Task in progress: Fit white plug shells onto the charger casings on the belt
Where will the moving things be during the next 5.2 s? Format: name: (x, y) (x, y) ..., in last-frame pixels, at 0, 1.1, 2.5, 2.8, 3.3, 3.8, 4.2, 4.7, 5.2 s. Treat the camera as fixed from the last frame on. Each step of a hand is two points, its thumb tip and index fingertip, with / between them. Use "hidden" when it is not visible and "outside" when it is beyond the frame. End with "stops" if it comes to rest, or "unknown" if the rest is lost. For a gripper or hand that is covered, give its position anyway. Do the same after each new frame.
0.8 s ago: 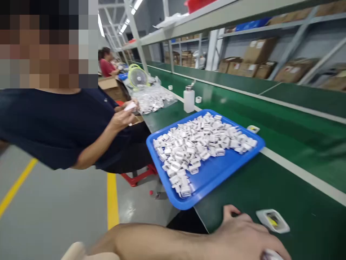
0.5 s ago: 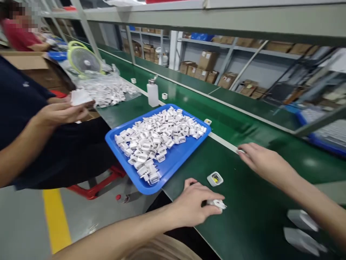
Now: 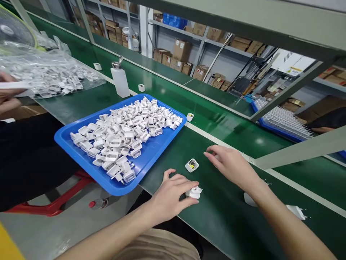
white charger casing: (191, 194) (195, 181) (199, 190) (199, 193) (199, 191) (203, 193) (234, 208) (238, 207) (236, 210)
white plug shell: (196, 191) (215, 190) (213, 192) (206, 188) (201, 190) (207, 193) (238, 208) (241, 208) (240, 211)
left hand: (198, 201)/(201, 187) (194, 184)/(199, 177) (196, 192)/(204, 185) (198, 194)/(202, 186) (198, 194)/(197, 193) (198, 200)/(199, 184) (228, 213)/(232, 198) (236, 208)/(242, 203) (238, 207)/(242, 209)
right hand: (206, 154)/(207, 155) (214, 196)/(211, 187) (217, 195)/(215, 192) (207, 189)/(206, 188) (203, 190)/(201, 193) (214, 194)/(214, 201) (240, 208)/(240, 216) (251, 214)/(243, 217) (254, 223)/(242, 224)

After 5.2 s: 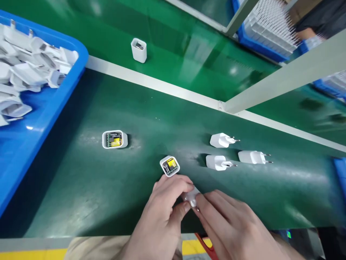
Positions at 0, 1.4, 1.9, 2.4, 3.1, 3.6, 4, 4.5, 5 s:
white charger casing: (115, 139) (109, 166) hidden hidden (72, 211) (69, 209) (69, 209) (94, 191) (103, 187)
white plug shell: hidden hidden hidden hidden hidden hidden hidden (37, 228) (73, 203)
white charger casing: hidden (194, 58) hidden hidden hidden (116, 125) stops
white charger casing: (139, 50) (139, 50) (142, 67) hidden hidden hidden (103, 126) stops
white charger casing: hidden hidden hidden outside (41, 87) (83, 128) stops
left hand: (191, 194)/(195, 196) (105, 170)/(107, 156) unknown
right hand: (208, 213)/(194, 212) (196, 68)/(190, 60) (80, 31)/(75, 13) (27, 3)/outside outside unknown

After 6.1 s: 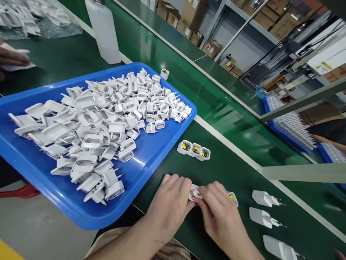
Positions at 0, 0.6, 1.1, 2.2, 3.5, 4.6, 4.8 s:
white charger casing: (193, 194) (254, 188) (272, 191) hidden hidden hidden hidden
white plug shell: (196, 192) (265, 189) (281, 193) hidden hidden hidden hidden
white charger casing: (204, 153) (204, 153) (204, 153) (209, 181) (198, 194) (198, 187) (228, 172)
white plug shell: hidden hidden hidden (233, 171) (203, 193) (201, 184) (235, 170)
left hand: (189, 192)/(189, 197) (194, 196)/(193, 187) (190, 197)/(189, 195) (209, 185)/(223, 174) (202, 198)/(200, 197) (203, 205)/(202, 196) (203, 200)/(203, 180)
right hand: (199, 195)/(196, 201) (256, 167)/(259, 162) (157, 129)/(154, 124) (252, 186)/(245, 173) (216, 196)/(212, 198) (207, 194)/(207, 199) (242, 175)/(241, 180)

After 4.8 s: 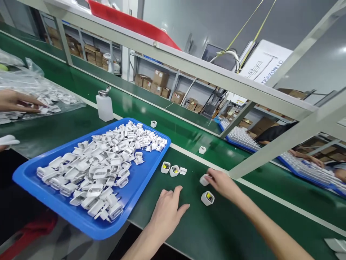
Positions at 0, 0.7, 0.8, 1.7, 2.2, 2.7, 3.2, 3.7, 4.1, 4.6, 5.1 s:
white charger casing: (204, 181) hidden hidden (268, 218) stops
white plug shell: (208, 178) hidden hidden (274, 217) stops
white plug shell: (183, 171) (183, 171) (183, 171) (183, 171) (183, 171) (187, 194) (183, 192) (183, 194) (183, 198) (184, 203) (185, 207)
white charger casing: (202, 149) (206, 154) (202, 156) (192, 177) (185, 198) (184, 202) (178, 199) (179, 201) (180, 204) (182, 207) (183, 209)
left hand: (185, 202)/(182, 187) (186, 207)/(183, 199) (187, 207)/(182, 197) (188, 191)/(185, 177) (184, 196)/(183, 193) (184, 203)/(180, 203) (177, 200)/(174, 196) (179, 201)/(176, 197) (183, 202)/(179, 199) (182, 200)/(179, 194) (182, 193)/(180, 193)
right hand: (206, 176)/(207, 180) (202, 150)/(203, 153) (196, 155)/(196, 157) (193, 166)/(190, 166) (182, 174)/(180, 167) (190, 195)/(184, 196) (184, 192)/(179, 190) (184, 191)/(182, 193) stops

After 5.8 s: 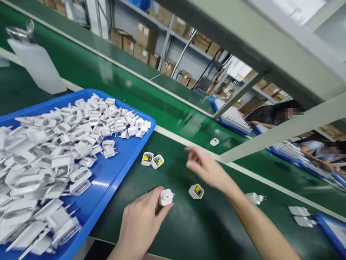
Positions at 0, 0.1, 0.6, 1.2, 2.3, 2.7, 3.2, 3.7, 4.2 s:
white charger casing: (158, 162) (158, 162) (158, 162) (158, 162) (158, 162) (158, 162) (158, 162) (158, 162) (158, 181)
white plug shell: (168, 195) (168, 193) (212, 223) (260, 200) (260, 200) (260, 200) (260, 200) hidden hidden
white charger casing: (164, 199) (165, 199) (212, 238) (245, 206) stops
white charger casing: (215, 142) (211, 142) (196, 146) (162, 206) (153, 205) (155, 204) (155, 204) (213, 180) hidden
white plug shell: hidden hidden hidden hidden (151, 207) (156, 203) (157, 202) (218, 183) hidden
left hand: (164, 199)/(164, 192) (163, 198)/(164, 192) (203, 229)/(203, 218) (159, 204)/(163, 190) (155, 207)/(160, 197) (157, 204)/(160, 200) (158, 204)/(161, 198) (160, 204)/(159, 188) (154, 201)/(151, 180)
right hand: (186, 158)/(187, 152) (202, 139)/(205, 135) (196, 147)/(194, 142) (169, 190)/(153, 178) (163, 210)/(153, 211) (163, 202)/(157, 202) (164, 200)/(159, 205) (212, 170)/(214, 169) (161, 174)/(152, 177)

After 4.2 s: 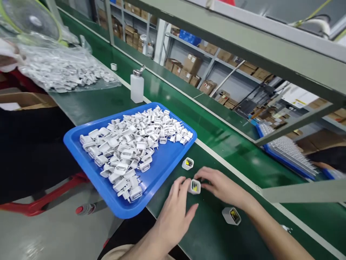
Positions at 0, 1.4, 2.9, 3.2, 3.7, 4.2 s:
white charger casing: (195, 186) (194, 211) (219, 191) (250, 211) stops
white charger casing: (188, 164) (188, 164) (188, 164) (188, 164) (191, 157) (194, 150)
white plug shell: hidden (200, 208) (226, 192) (259, 213) stops
white plug shell: hidden hidden hidden hidden (168, 146) (225, 184)
left hand: (192, 202)/(193, 181) (191, 210)/(193, 209) (197, 210)/(195, 198) (196, 207)/(194, 198) (197, 184)/(192, 164) (196, 162)/(198, 151)
right hand: (201, 180)/(193, 180) (199, 208)/(198, 204) (224, 192)/(229, 198) (223, 171)/(228, 174) (168, 153)/(164, 146) (227, 184)/(227, 183)

